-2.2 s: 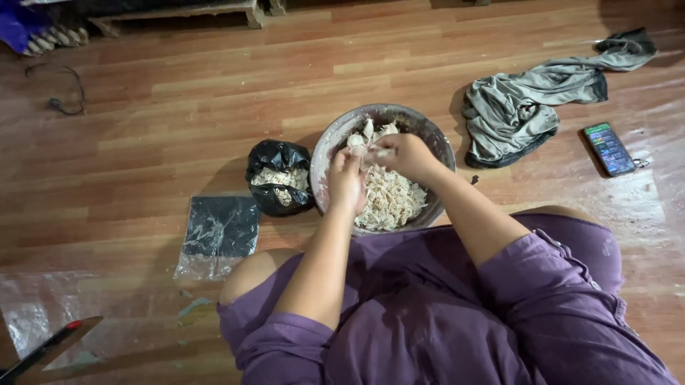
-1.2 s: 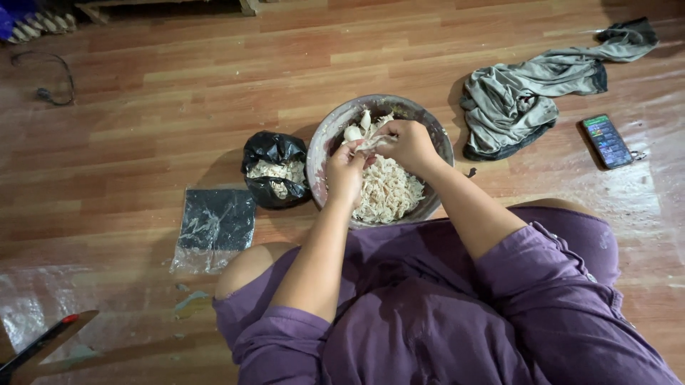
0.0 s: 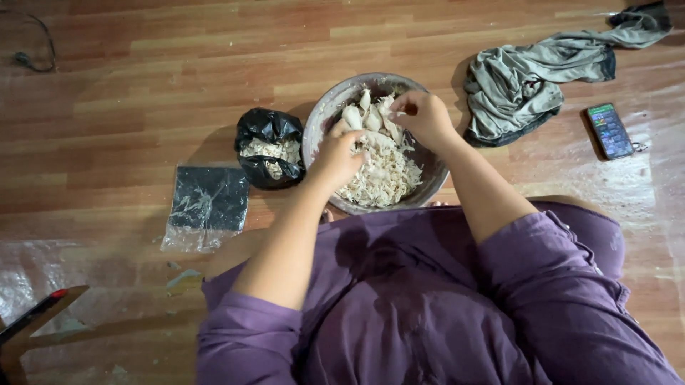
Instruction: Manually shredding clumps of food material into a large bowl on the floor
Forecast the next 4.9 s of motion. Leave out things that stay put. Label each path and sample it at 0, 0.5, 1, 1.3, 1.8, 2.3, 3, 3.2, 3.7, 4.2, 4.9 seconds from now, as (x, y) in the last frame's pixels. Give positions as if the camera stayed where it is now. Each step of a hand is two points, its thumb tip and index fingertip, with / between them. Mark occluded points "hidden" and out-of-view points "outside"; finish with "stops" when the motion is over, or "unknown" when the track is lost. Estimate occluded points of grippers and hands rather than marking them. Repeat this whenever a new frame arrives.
clump of pale cooked chicken: (392, 120) (392, 120) (397, 110) (376, 99) (357, 80) (352, 63) (341, 77) (335, 81) (340, 67) (342, 62) (337, 66)
left hand: (368, 156)/(367, 134) (329, 123)/(328, 109) (319, 119)/(321, 108) (329, 128)/(330, 116) (349, 77)/(345, 62) (350, 67)/(342, 63) (324, 56)/(330, 51) (313, 62)/(322, 67) (325, 67)/(317, 54) (356, 57)/(344, 54) (336, 60)/(327, 61)
right hand: (394, 119)/(394, 110) (392, 113)/(391, 94) (396, 100)/(400, 103) (370, 103)/(367, 90) (359, 61)/(362, 85) (357, 65)/(362, 58) (345, 70)/(346, 85) (339, 106)/(347, 73) (353, 74)/(349, 47) (356, 78)/(353, 57) (356, 78)/(346, 49)

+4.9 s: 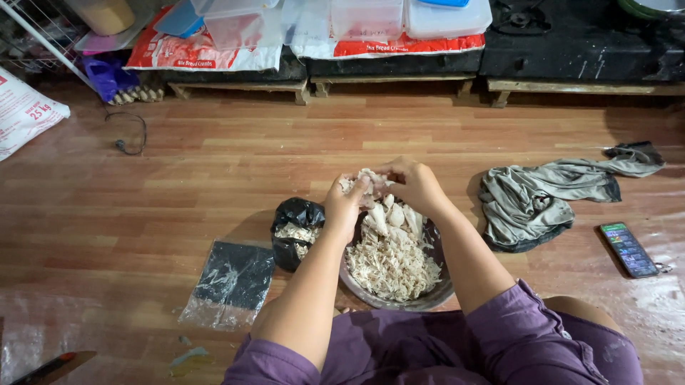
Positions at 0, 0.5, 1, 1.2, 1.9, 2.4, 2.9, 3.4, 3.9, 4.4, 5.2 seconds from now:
left hand: (366, 178)/(358, 177) (371, 181)/(366, 183) (367, 187)/(360, 183) (368, 188)/(362, 181) (367, 182)/(361, 181) (362, 187)/(358, 179) (372, 196)/(371, 188) (364, 195)/(363, 183) (363, 192)/(359, 181) (377, 187)/(365, 181) (378, 188)/(370, 186)
right hand: (380, 191)/(374, 171) (376, 190)/(374, 175) (383, 186)/(376, 175) (392, 174)/(386, 172) (377, 198)/(373, 187) (376, 202)/(374, 185) (384, 186)/(383, 188) (390, 200)/(388, 191) (388, 190)/(387, 184) (378, 196)/(378, 188) (384, 195)/(380, 187)

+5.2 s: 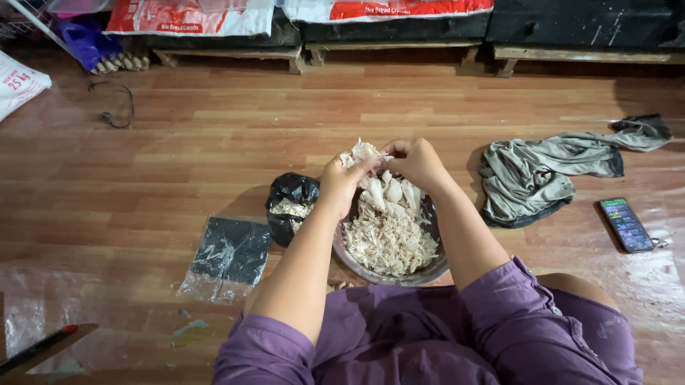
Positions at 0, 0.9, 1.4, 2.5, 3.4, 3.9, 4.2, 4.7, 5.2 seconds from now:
clump of pale cooked chicken: (363, 154) (363, 154) (367, 155) (369, 155) (359, 172) (368, 159) stops
left hand: (377, 160)/(368, 158) (366, 157)/(354, 157) (362, 157)/(355, 154) (366, 162)/(361, 160) (353, 154)/(357, 151) (368, 164)/(362, 159) (365, 160)/(359, 159) (360, 167)/(358, 160) (358, 154)/(361, 158)
right hand: (383, 168)/(380, 159) (377, 167)/(376, 156) (384, 158)/(382, 153) (387, 153)/(382, 147) (377, 171)/(375, 162) (381, 174)/(384, 163) (388, 160)/(382, 158) (378, 167)/(372, 155) (379, 158)/(377, 154)

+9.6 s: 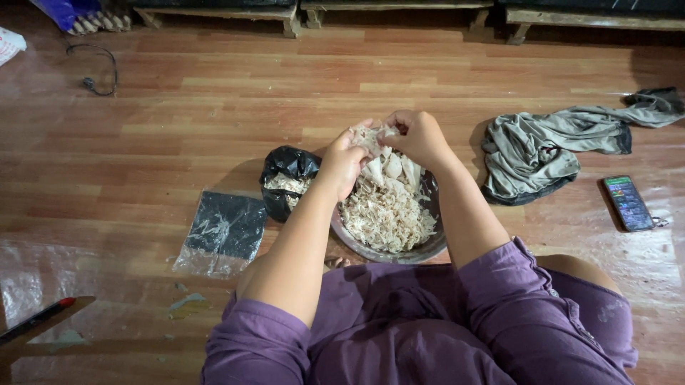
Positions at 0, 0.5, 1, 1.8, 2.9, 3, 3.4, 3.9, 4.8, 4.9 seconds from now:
clump of pale cooked chicken: (367, 138) (367, 134) (368, 133) (372, 132) (365, 131) (366, 131) (369, 134) (370, 133) (392, 125) (398, 130)
left hand: (369, 150)/(370, 121) (372, 139)/(369, 134) (371, 139)/(369, 130) (366, 133)/(368, 132) (361, 135)/(353, 120) (362, 136)/(354, 120) (358, 131)/(342, 117) (361, 133)/(338, 112) (363, 145)/(333, 106) (365, 153)/(351, 117)
right hand: (384, 141)/(383, 133) (383, 142)/(379, 135) (381, 142)/(379, 136) (380, 143)/(377, 132) (381, 132)/(378, 127) (375, 141)/(376, 132) (388, 132)/(379, 128) (390, 134)/(379, 130) (390, 129)/(386, 136) (395, 132)/(388, 139)

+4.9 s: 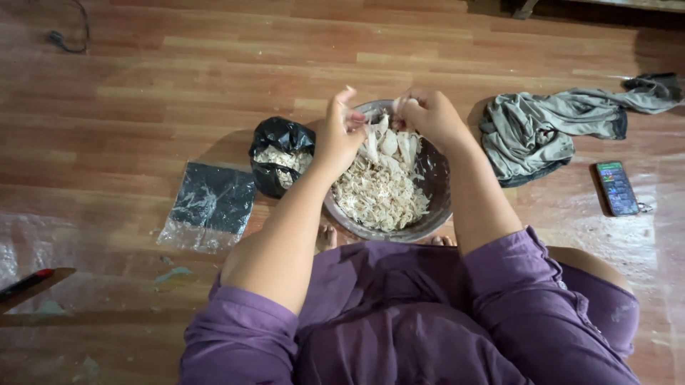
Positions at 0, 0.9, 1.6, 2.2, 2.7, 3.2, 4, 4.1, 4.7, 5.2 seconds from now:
large chunk of pale cooked chicken: (407, 147) (393, 130) (391, 106) (410, 104) (404, 98) (384, 106) (367, 119) (380, 110) (389, 113) (381, 120)
left hand: (365, 129)/(350, 88) (363, 138)/(358, 135) (374, 144)/(365, 136) (388, 115)/(386, 112) (400, 106)/(385, 97) (388, 108)/(374, 95) (375, 112)/(364, 103) (385, 112)/(372, 100) (381, 114)/(377, 106) (386, 119)/(382, 112)
right hand: (399, 107)/(391, 114) (380, 142)/(393, 119) (391, 110)/(401, 107) (412, 120)/(421, 111) (416, 97)/(412, 95) (398, 116)/(399, 98) (421, 100)/(421, 90) (406, 115)/(410, 102) (415, 109)/(415, 101) (427, 105)/(422, 98)

